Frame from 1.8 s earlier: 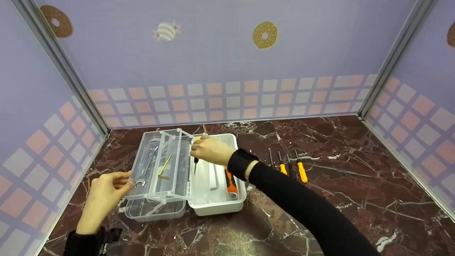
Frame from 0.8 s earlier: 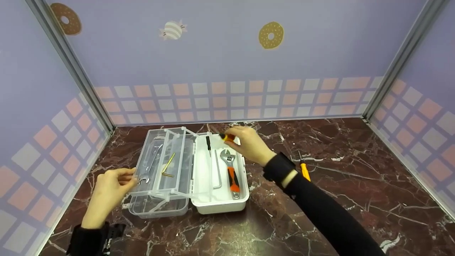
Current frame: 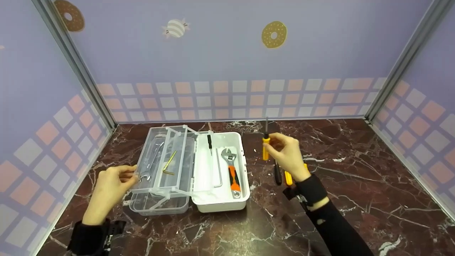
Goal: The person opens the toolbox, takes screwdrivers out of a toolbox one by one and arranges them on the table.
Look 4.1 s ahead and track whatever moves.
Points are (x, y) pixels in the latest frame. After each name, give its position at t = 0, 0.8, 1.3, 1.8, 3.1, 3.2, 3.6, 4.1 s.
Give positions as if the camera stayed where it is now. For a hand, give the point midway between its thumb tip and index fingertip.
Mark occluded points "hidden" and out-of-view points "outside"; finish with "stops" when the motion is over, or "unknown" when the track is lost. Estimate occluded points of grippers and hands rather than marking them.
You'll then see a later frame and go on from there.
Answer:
yellow-handled screwdriver: (266, 142) (304, 148) (315, 156) (317, 165) (314, 169) stops
right hand: (262, 139) (300, 145) (312, 152) (314, 162) (311, 168) (311, 167) (313, 161) (303, 151)

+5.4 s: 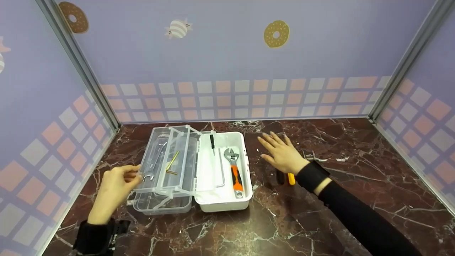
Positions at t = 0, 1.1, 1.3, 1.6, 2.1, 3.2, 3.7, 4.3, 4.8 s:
small black screwdriver: (213, 144) (213, 144) (213, 144) (213, 144) hidden hidden hidden hidden (198, 148)
right hand: (258, 144) (208, 142) (206, 143) (210, 140) (208, 141) (199, 144) (199, 141) (201, 145) (200, 141)

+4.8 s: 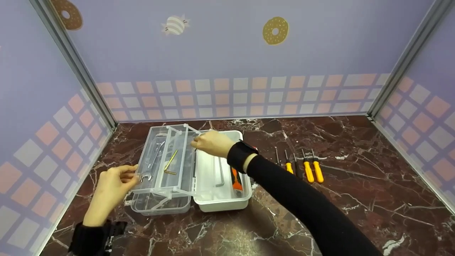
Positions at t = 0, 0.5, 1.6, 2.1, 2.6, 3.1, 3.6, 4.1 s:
small black screwdriver: (196, 148) (209, 137) (291, 143) (323, 155) (326, 162) (325, 163) (325, 163) hidden
right hand: (198, 140) (214, 134) (287, 143) (318, 153) (321, 163) (323, 163) (322, 162) (295, 147)

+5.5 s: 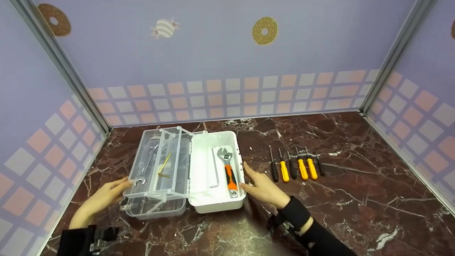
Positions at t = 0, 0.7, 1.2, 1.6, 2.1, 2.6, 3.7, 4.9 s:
left hand: (129, 176) (132, 177) (129, 162) (130, 155) (155, 165) (179, 164) (227, 180) (227, 181)
right hand: (239, 170) (239, 171) (238, 172) (238, 168) (240, 165) (240, 164) (243, 160) (245, 142)

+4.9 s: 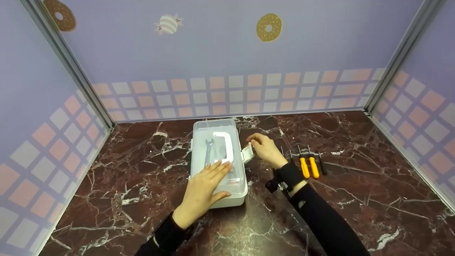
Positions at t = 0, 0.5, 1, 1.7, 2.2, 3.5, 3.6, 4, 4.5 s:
white toolbox with clear lid: (218, 164) (218, 164) (219, 164) (219, 164) (218, 164) (218, 163) (218, 163) (218, 163) (198, 160)
right hand: (246, 139) (240, 142) (240, 143) (240, 149) (240, 149) (240, 149) (241, 149) (245, 153) (264, 158)

